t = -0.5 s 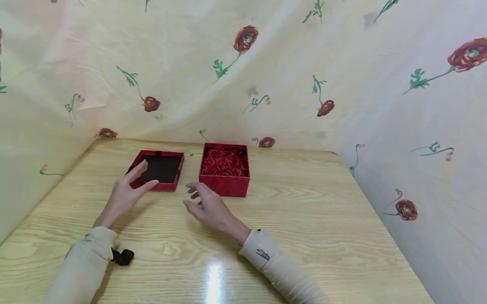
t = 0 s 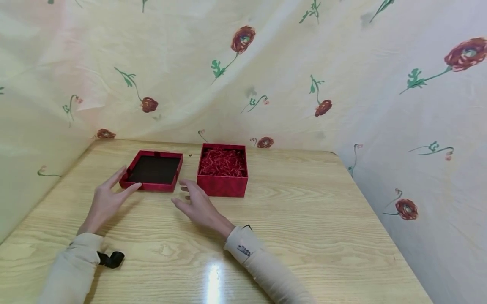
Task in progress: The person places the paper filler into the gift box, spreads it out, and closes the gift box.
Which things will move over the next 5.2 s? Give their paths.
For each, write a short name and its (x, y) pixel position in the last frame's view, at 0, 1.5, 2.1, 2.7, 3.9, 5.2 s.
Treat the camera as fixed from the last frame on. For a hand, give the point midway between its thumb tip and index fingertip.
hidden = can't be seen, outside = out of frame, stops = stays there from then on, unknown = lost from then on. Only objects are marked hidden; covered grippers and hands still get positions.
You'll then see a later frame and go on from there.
red gift box lid with bow: (153, 171) (152, 171) (152, 170) (152, 168) (154, 157) (187, 146)
left hand: (140, 173) (137, 177) (137, 178) (135, 176) (136, 166) (173, 153)
right hand: (183, 189) (176, 177) (177, 177) (179, 175) (182, 164) (216, 155)

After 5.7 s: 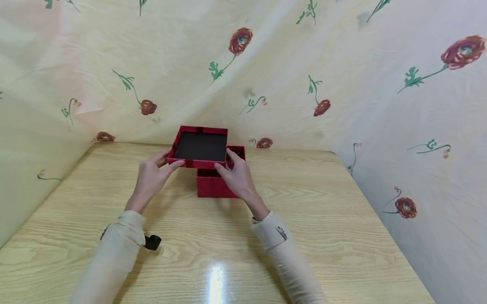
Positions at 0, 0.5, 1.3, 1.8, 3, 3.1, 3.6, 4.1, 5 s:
red gift box lid with bow: (199, 147) (211, 148) (219, 150) (221, 139) (222, 141) (222, 143) (223, 150) (223, 154) (222, 160)
left hand: (186, 154) (198, 156) (208, 159) (208, 152) (206, 141) (206, 141) (211, 153) (211, 159) (211, 165)
right hand: (228, 156) (239, 157) (247, 159) (256, 145) (258, 141) (257, 142) (255, 154) (252, 164) (250, 169)

